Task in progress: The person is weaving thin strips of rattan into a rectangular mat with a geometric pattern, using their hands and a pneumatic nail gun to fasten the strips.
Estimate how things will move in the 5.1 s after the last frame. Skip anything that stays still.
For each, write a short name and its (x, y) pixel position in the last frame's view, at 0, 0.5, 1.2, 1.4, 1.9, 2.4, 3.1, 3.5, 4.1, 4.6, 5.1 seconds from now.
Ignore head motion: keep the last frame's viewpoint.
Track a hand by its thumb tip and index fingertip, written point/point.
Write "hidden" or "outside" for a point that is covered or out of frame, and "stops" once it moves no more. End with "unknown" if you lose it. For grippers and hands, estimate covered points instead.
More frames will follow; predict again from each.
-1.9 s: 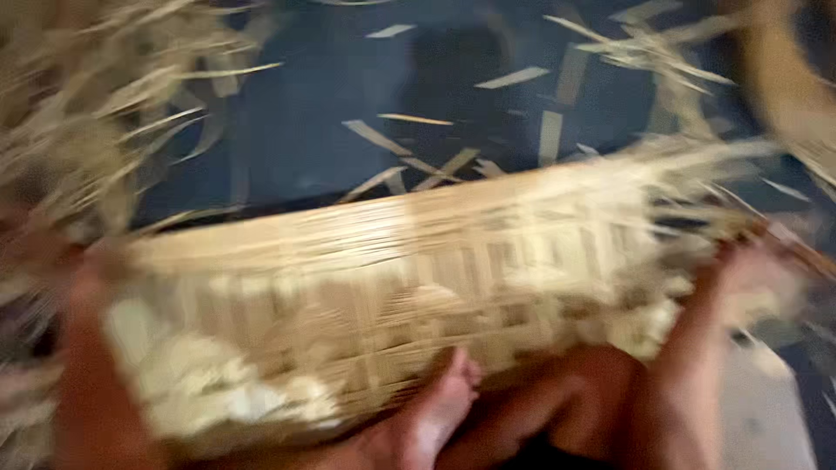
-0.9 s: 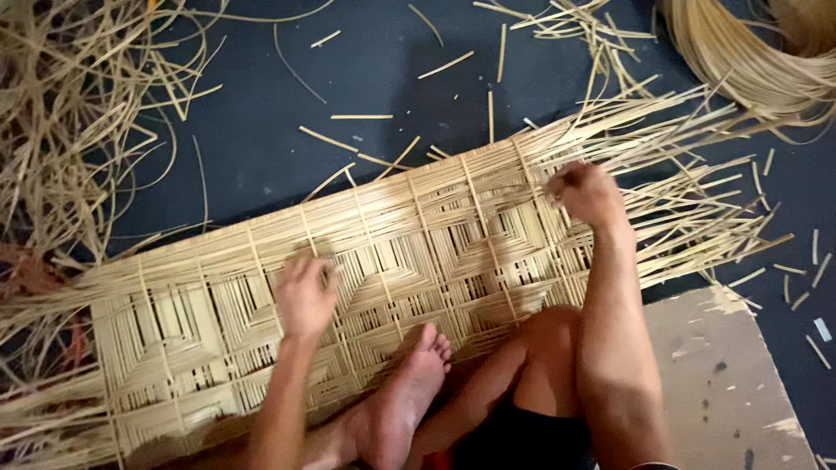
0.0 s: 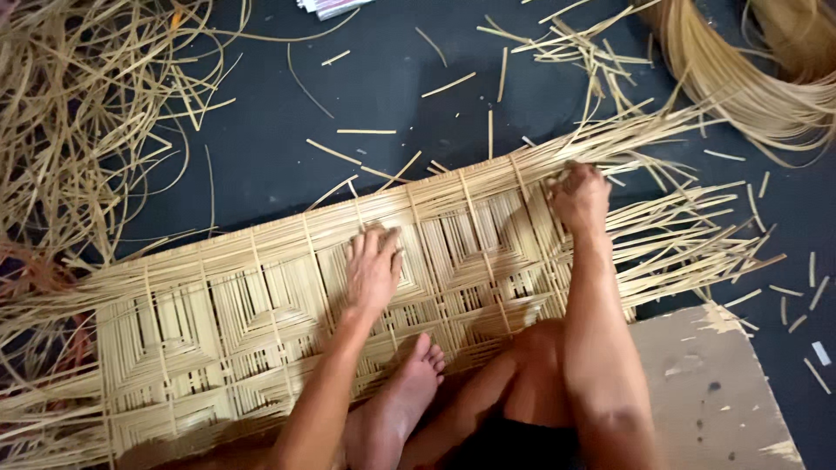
left hand: (400, 255)/(398, 235) (314, 318)/(297, 298) outside outside outside outside (296, 386)/(252, 356) (305, 354)/(269, 326) (295, 329)/(256, 304) (298, 307)/(260, 280) (290, 303)/(270, 279)
right hand: (554, 185)/(563, 167) (556, 180)/(573, 162) (494, 234)/(488, 219) (484, 266)/(476, 255) (397, 390)/(388, 366) (417, 377)/(424, 365) (390, 365)/(376, 354) (396, 347)/(381, 335) (358, 301)/(354, 263) (346, 294)/(358, 249) (373, 293)/(370, 258)

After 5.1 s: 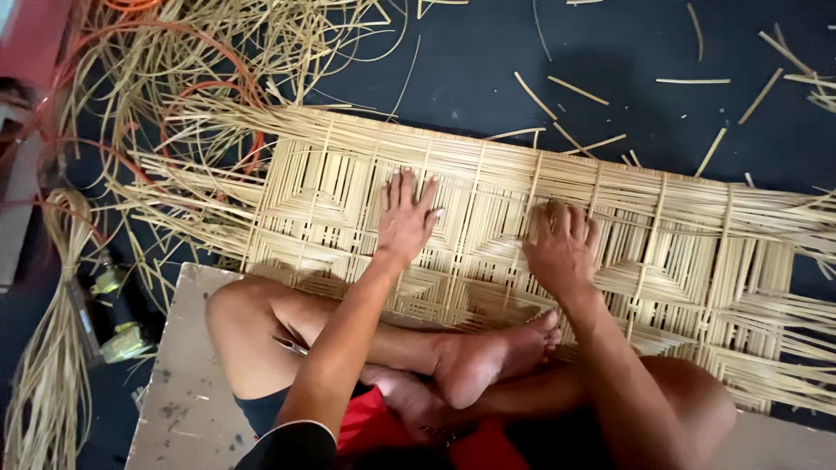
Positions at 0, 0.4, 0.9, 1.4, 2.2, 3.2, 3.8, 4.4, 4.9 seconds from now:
left hand: (443, 212)/(437, 183) (434, 220)/(421, 183) (356, 178)/(345, 164) (356, 171)/(335, 163) (354, 184)/(332, 152) (508, 232)/(494, 194) (525, 223)/(512, 186) stops
right hand: (521, 243)/(537, 211) (521, 258)/(545, 207) (517, 258)/(539, 216) (522, 255)/(533, 218) (507, 256)/(538, 207) (541, 261)/(585, 229) (572, 253)/(604, 220) (575, 256)/(614, 220) (642, 251)/(660, 242)

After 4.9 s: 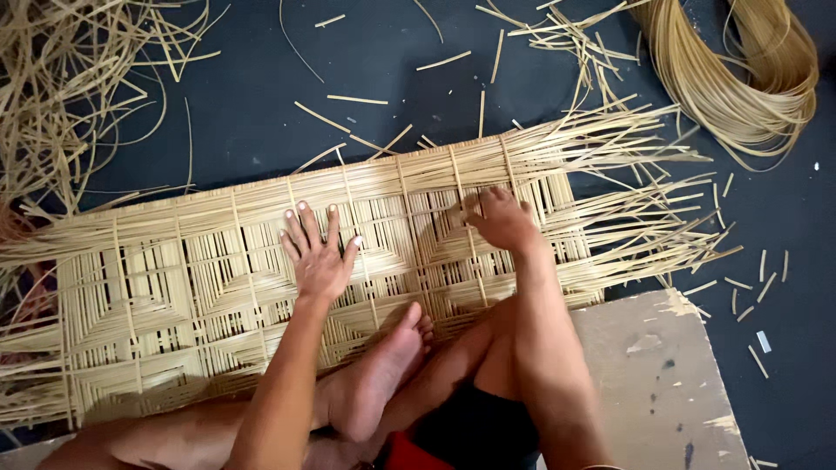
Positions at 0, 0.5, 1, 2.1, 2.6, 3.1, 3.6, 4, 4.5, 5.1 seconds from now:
left hand: (359, 238)/(334, 210) (359, 240)/(332, 210) (358, 238)/(333, 210) (357, 243)/(331, 215) (355, 241)/(329, 209) (362, 258)/(331, 230) (359, 258)/(326, 230) (359, 259)/(328, 230) (359, 259)/(331, 231) (355, 267)/(326, 237)
right hand: (462, 219)/(476, 204) (495, 199)/(513, 180) (496, 205)/(519, 193) (530, 191)/(544, 185) (525, 192)/(562, 179) (391, 233)/(381, 203) (387, 244)/(381, 211) (385, 242)/(377, 225) (386, 237)/(388, 230) (393, 235)/(391, 230)

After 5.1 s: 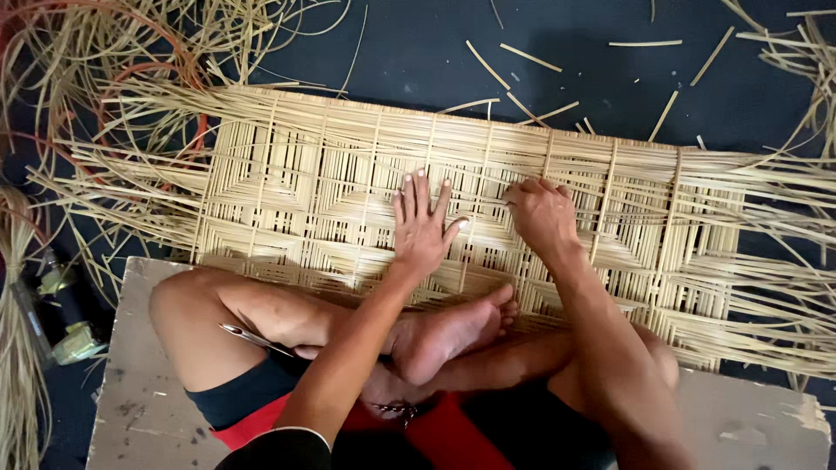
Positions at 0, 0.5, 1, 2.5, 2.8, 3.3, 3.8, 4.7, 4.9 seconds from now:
left hand: (465, 222)/(448, 183) (458, 232)/(444, 193) (460, 232)/(442, 191) (428, 433)/(457, 390) outside/(486, 418) (474, 252)/(454, 207) (474, 226)/(455, 181) (478, 222)/(454, 171) (480, 223)/(455, 174)
right hand: (510, 206)/(510, 200) (512, 215)/(509, 210) (514, 209)/(510, 205) (536, 190)/(533, 183) (517, 203)/(518, 201) (523, 203)/(524, 206) (523, 190)/(518, 187) (514, 203)/(513, 180) (512, 202)/(513, 187)

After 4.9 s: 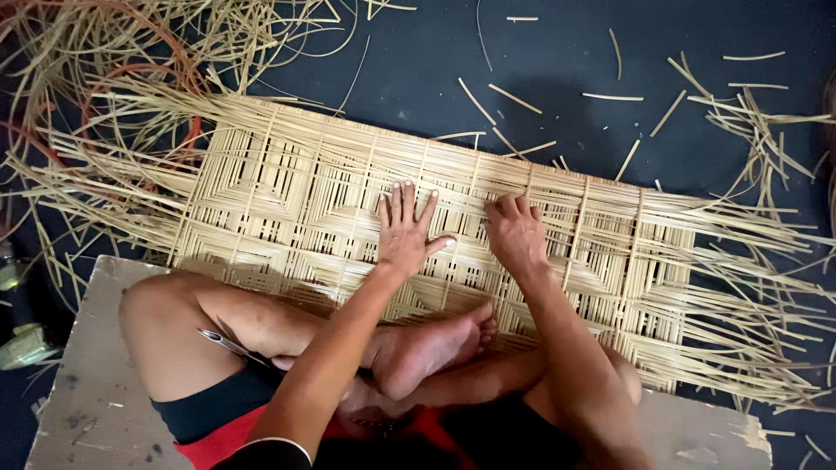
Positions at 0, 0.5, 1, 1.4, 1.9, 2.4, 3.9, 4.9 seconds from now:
right hand: (486, 224)/(487, 211) (487, 228)/(485, 206) (485, 232)/(491, 202) (478, 240)/(493, 203) (469, 244)/(490, 202) (473, 227)/(492, 194) (505, 236)/(536, 207) (507, 231)/(533, 191)

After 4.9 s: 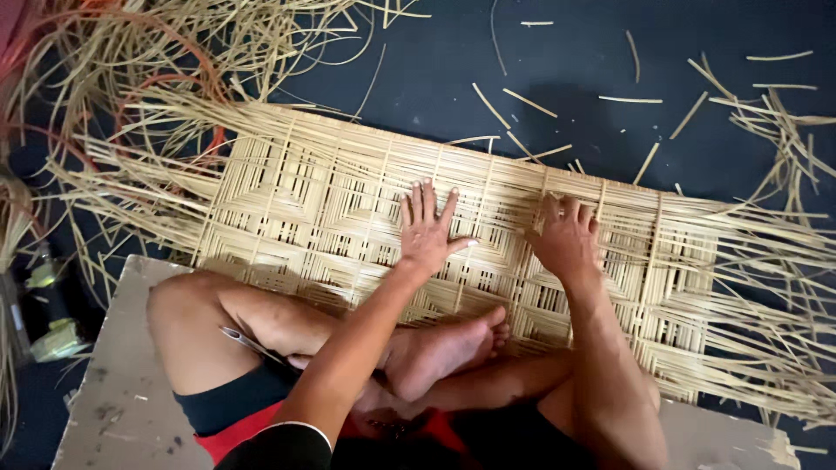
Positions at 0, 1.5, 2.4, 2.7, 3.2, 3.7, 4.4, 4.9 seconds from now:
right hand: (520, 237)/(547, 197) (509, 204)/(512, 200) (504, 199)/(509, 202) (505, 202)/(509, 207) stops

